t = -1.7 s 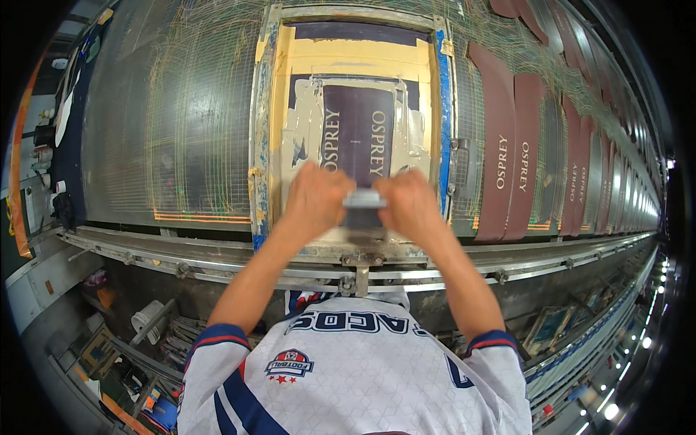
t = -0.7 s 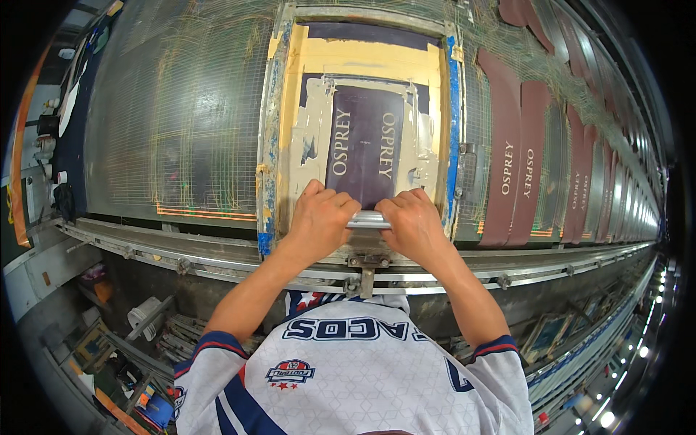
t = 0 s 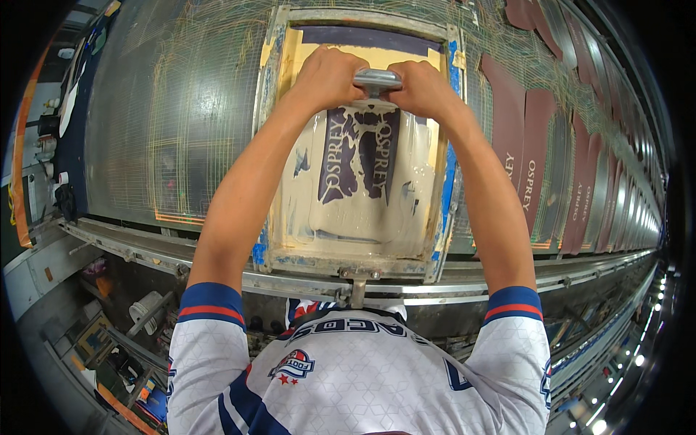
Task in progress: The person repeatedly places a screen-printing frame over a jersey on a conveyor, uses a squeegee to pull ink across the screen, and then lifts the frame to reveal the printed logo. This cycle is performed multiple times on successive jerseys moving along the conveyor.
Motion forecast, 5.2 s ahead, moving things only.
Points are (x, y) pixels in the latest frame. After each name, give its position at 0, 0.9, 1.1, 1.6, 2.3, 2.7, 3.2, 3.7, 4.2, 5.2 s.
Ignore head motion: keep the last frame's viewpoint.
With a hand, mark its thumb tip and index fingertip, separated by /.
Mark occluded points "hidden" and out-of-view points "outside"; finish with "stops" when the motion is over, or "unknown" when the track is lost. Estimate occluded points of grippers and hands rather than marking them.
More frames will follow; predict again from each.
metal screen-printing frame with yellow and blue tape: (360, 141) (360, 141) (360, 138) (361, 137) (363, 133) (475, 203) (508, 297) (96, 374) (48, 268) (60, 240)
metal-handled squeegee: (376, 83) (351, 259) (353, 230) (377, 79) (281, 200) (430, 230) (474, 303) (153, 367) (88, 316) (56, 274)
left hand: (362, 96)/(359, 83) (331, 260)/(340, 254) (334, 233)/(342, 225) (359, 91)/(344, 77) (287, 208)/(277, 202) (423, 255)/(402, 220) (466, 321)/(459, 292) (169, 387)/(166, 355) (89, 323)/(90, 314) (56, 276)/(57, 276)
right hand: (389, 96)/(393, 89) (470, 135)/(469, 139) (479, 142)/(475, 145) (479, 145)/(476, 150) (488, 148)/(489, 150) (583, 224)/(576, 226) (563, 340)/(553, 343) (596, 317)/(615, 296) unknown

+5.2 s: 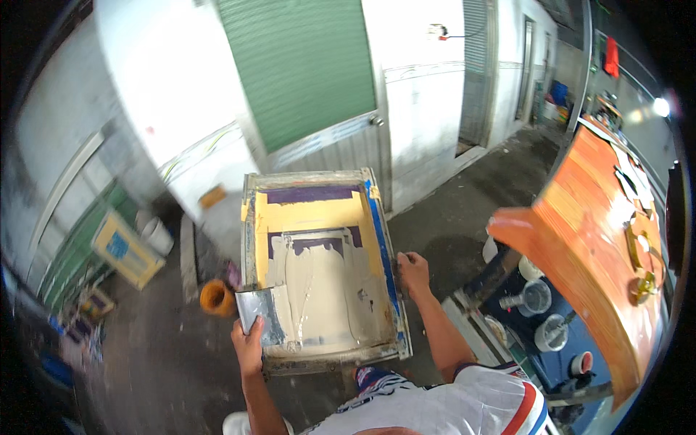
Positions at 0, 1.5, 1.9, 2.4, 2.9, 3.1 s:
metal screen-printing frame with yellow and blue tape: (319, 270) (356, 243) (325, 271) (262, 260) (200, 279) (157, 348)
metal-handled squeegee: (262, 315) (289, 242) (272, 260) (230, 239) (187, 241) (140, 283)
left hand: (259, 318)/(257, 317) (279, 239)/(286, 236) (266, 255)/(275, 253) (224, 239)/(235, 239) (179, 244)/(195, 244) (135, 286)/(147, 291)
right hand: (400, 255)/(402, 258) (437, 272)/(444, 273) (402, 319)/(416, 321) (321, 327)/(342, 331) (234, 416)/(250, 418) outside

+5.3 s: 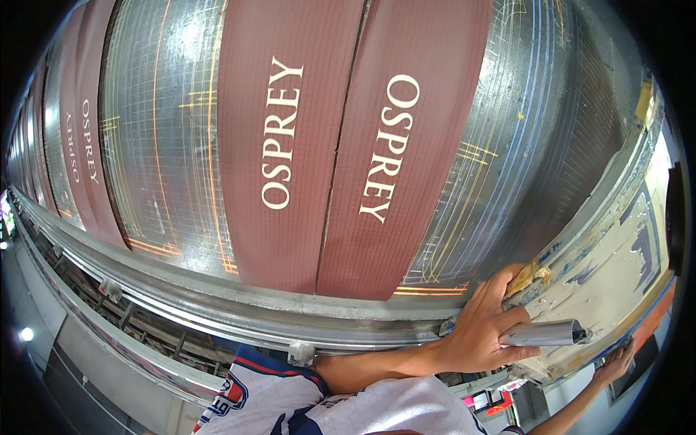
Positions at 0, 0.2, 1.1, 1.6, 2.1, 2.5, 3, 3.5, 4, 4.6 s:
metal screen-printing frame with yellow and blue tape: (609, 245) (609, 248) (607, 234) (368, 97) (348, 78) (343, 75) (318, 85) stops
metal-handled squeegee: (541, 334) (541, 331) (515, 368) (207, 300) (182, 181) (309, 266) (299, 171) outside (294, 269) outside
left hand: (534, 353)/(525, 327) (532, 352)/(522, 327) (504, 377)/(496, 353) (228, 322)/(218, 301) (195, 215)/(180, 210) (279, 263)/(279, 246) (259, 170)/(253, 147) outside (260, 262)/(254, 258) outside
right hand: (632, 347)/(632, 341) (630, 349)/(632, 341) (641, 329)/(643, 319) (582, 182)/(571, 174) (547, 129)/(549, 129) (545, 124)/(539, 123) (567, 128)/(579, 93) (385, 6)/outside (333, 282)/(327, 273) outside

